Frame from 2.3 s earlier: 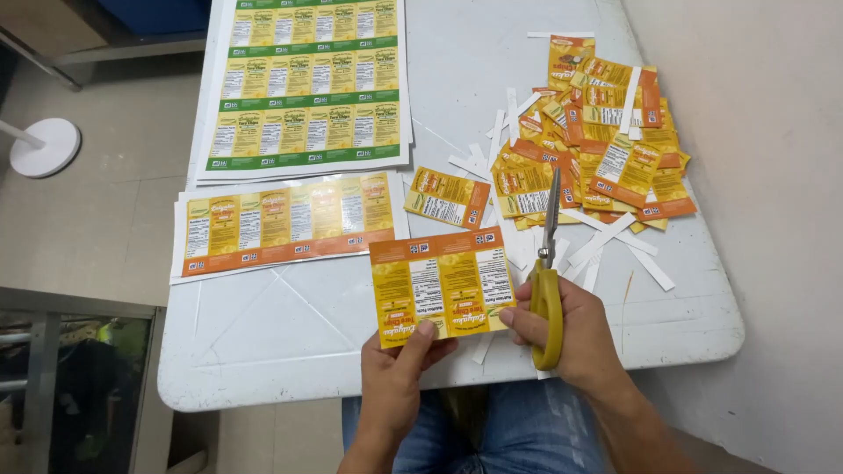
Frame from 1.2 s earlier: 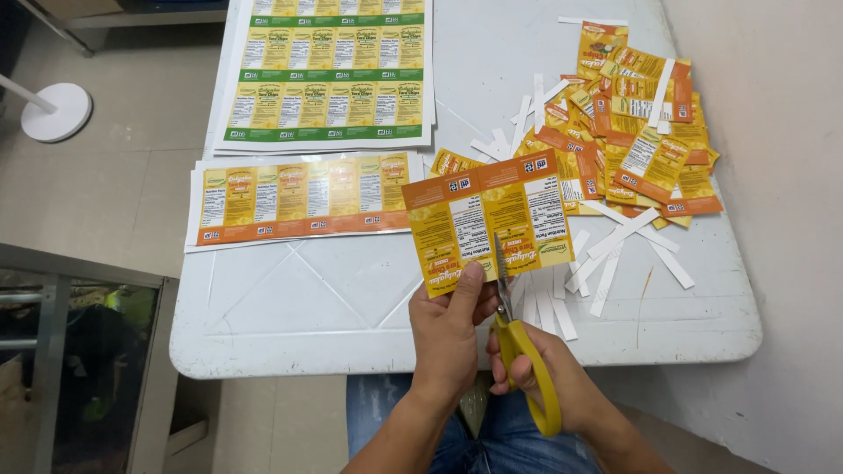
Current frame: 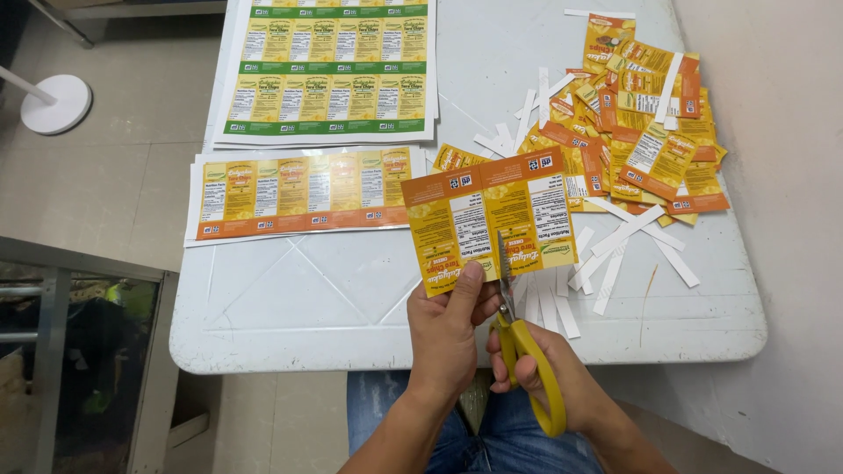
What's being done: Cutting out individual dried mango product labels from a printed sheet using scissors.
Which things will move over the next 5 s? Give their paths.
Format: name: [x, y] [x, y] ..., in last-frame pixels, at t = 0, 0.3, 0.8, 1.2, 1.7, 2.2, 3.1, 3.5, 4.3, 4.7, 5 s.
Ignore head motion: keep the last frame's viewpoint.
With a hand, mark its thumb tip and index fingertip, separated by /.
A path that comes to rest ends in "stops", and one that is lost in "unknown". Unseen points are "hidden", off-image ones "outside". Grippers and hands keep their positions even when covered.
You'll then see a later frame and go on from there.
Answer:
yellow and orange label: [450, 230] [450, 231] [447, 232] [448, 236] [453, 241] [452, 242] [466, 262] [465, 263] [472, 278] [472, 278] [477, 286]
yellow and orange label: [528, 212] [527, 212] [526, 211] [525, 214] [530, 221] [531, 219] [543, 242] [541, 241] [548, 258] [547, 257] [549, 265]
left hand: [476, 264]/[478, 252] [476, 265]/[477, 253] [477, 264]/[479, 253] [480, 273]/[482, 260] [451, 255]/[463, 250] [451, 256]/[463, 249] [463, 274]/[475, 264] [463, 276]/[474, 264] [473, 290]/[483, 280] [473, 292]/[485, 281] [479, 298]/[490, 288]
right hand: [524, 364]/[485, 353] [522, 364]/[487, 354] [518, 363]/[488, 355] [511, 363]/[491, 356] [507, 363]/[496, 359] stops

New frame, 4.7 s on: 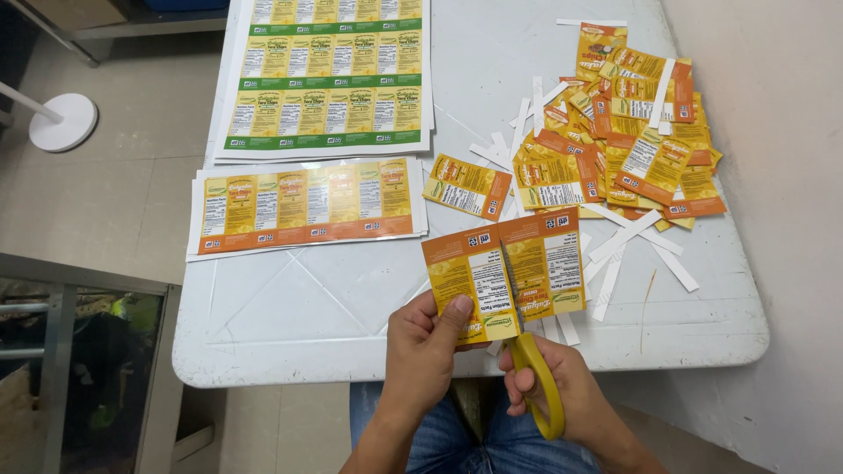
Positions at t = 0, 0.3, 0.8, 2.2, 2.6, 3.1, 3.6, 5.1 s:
yellow-handled scissors: [526, 341] [530, 339] [525, 323] [684, 273] [686, 277] [678, 274] [671, 284] hidden
yellow and orange label: [470, 286] [477, 294] [473, 283] [587, 204] stops
yellow and orange label: [544, 263] [548, 272] [540, 264] [583, 251] stops
left hand: [469, 300]/[482, 290] [475, 307]/[487, 296] [471, 295]/[483, 288] [386, 185]/[383, 179] [346, 188]/[339, 178] [226, 236]/[176, 229] [218, 242]/[163, 230] unknown
right hand: [517, 372]/[501, 369] [528, 369]/[501, 364] [513, 359]/[501, 352] [734, 300]/[637, 302] [737, 301]/[639, 304] [710, 300]/[639, 298] [695, 295]/[637, 298] [112, 436]/[126, 365]

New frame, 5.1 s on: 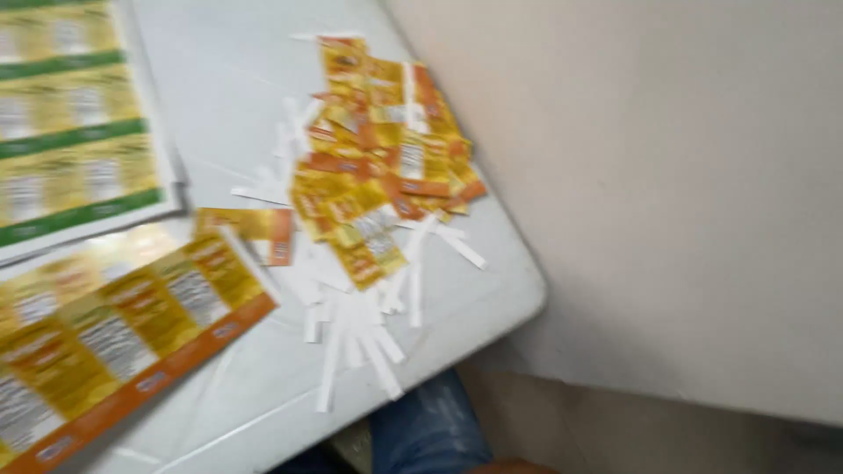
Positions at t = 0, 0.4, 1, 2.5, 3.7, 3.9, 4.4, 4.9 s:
yellow-handled scissors: hidden [588, 445] [607, 445] [492, 339] stops
long strip of yellow and orange labels: hidden [293, 315] [312, 289] [337, 271] [313, 284] stops
right hand: outside/[44, 422] [574, 451]/[541, 417] [595, 466]/[589, 452] [508, 380]/[472, 364] [513, 385]/[475, 364] [509, 386]/[477, 366] [504, 384]/[479, 368] [494, 380]/[481, 371]

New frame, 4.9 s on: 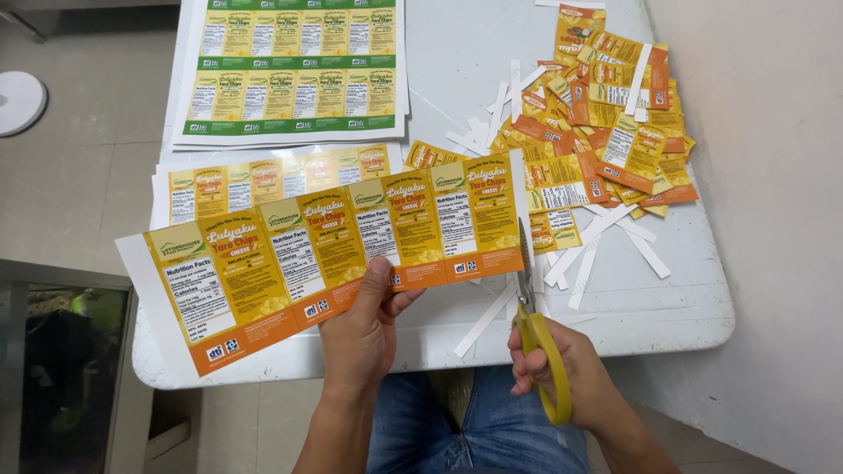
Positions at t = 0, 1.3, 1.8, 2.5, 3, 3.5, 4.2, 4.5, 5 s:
yellow-handled scissors: [531, 317] [530, 320] [529, 319] [538, 317] [537, 318] [540, 320] [536, 315] [532, 312] [529, 343]
long strip of yellow and orange labels: [345, 245] [352, 262] [354, 263] [361, 275] [360, 279] [357, 289] [357, 294] [357, 292] [334, 250]
thin white paper offcut: hidden [530, 224] [531, 226] [545, 242] [544, 247] [544, 258] [544, 265] [541, 264] [515, 160]
left hand: [383, 264]/[342, 233] [390, 281]/[353, 248] [390, 282]/[352, 249] [398, 294]/[359, 265] [397, 299]/[355, 267] [396, 307]/[354, 276] [396, 311]/[349, 279] [397, 310]/[350, 278] [375, 265]/[339, 236]
right hand: [526, 356]/[509, 348] [524, 352]/[507, 349] [510, 355]/[508, 350] [533, 352]/[508, 346] [515, 352]/[509, 348] [536, 356]/[506, 351] [523, 346]/[505, 344] [511, 351]/[508, 344] [563, 382]/[499, 371]

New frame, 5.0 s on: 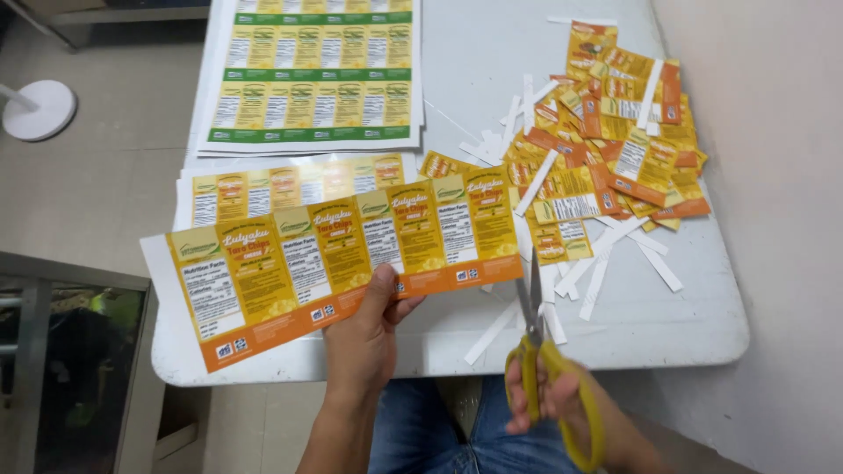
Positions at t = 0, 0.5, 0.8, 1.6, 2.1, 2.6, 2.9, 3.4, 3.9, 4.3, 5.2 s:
yellow-handled scissors: [539, 352] [504, 351] [499, 351] [496, 346] [496, 345] [495, 346] [495, 347] [495, 347] [496, 345] [497, 345] [502, 339]
long strip of yellow and orange labels: [349, 254] [370, 252] [371, 253] [382, 263] [382, 262] [381, 264] [381, 265] [380, 266] [380, 266] [381, 266] [397, 274]
left hand: [388, 270]/[354, 241] [409, 265]/[381, 239] [409, 267]/[390, 243] [416, 272]/[402, 247] [416, 273]/[400, 244] [416, 274]/[399, 246] [416, 274]/[402, 248] [416, 275]/[398, 248] [418, 277]/[398, 248] [419, 276]/[400, 248] [430, 287]/[414, 260]
right hand: [572, 391]/[507, 379] [513, 387]/[478, 377] [507, 388]/[476, 376] [504, 385]/[469, 371] [504, 384]/[469, 370] [503, 383]/[468, 370] [504, 384]/[469, 371] [500, 383]/[468, 371] [496, 382]/[474, 376] [495, 383]/[479, 375] [502, 373]/[481, 371]

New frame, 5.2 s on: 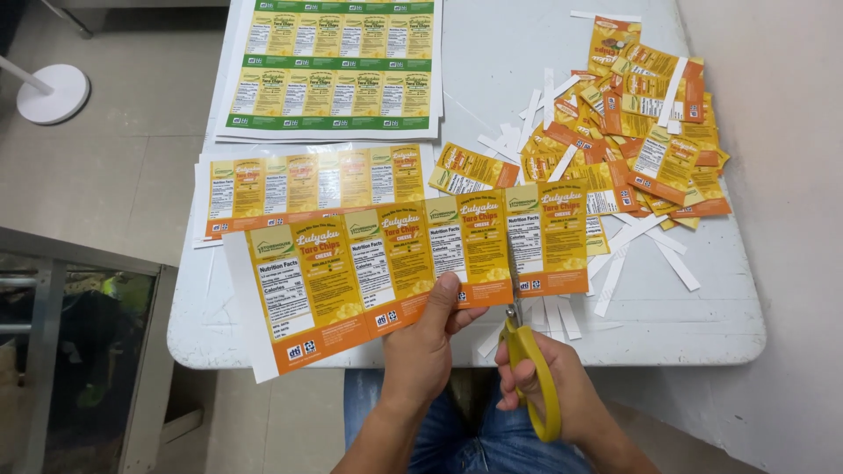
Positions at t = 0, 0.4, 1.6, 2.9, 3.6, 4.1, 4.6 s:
yellow-handled scissors: [519, 332] [519, 330] [528, 326] [518, 299] [528, 286] [516, 355] [507, 337]
long strip of yellow and orange labels: [416, 263] [416, 264] [406, 281] [386, 279] [364, 313] [408, 221] [436, 228]
yellow and orange label: [547, 238] [547, 239] [561, 253] [543, 248] [536, 242] [536, 242] hidden
left hand: [450, 277]/[433, 250] [452, 278]/[431, 249] [461, 292]/[451, 268] [455, 284]/[441, 260] [431, 321]/[403, 288] [410, 257]/[387, 228] [442, 262]/[437, 243]
right hand: [520, 365]/[496, 363] [512, 361]/[497, 360] [524, 362]/[499, 357] [514, 322]/[493, 336] [482, 323]/[497, 311] [533, 396]/[486, 372] [515, 367]/[481, 359]

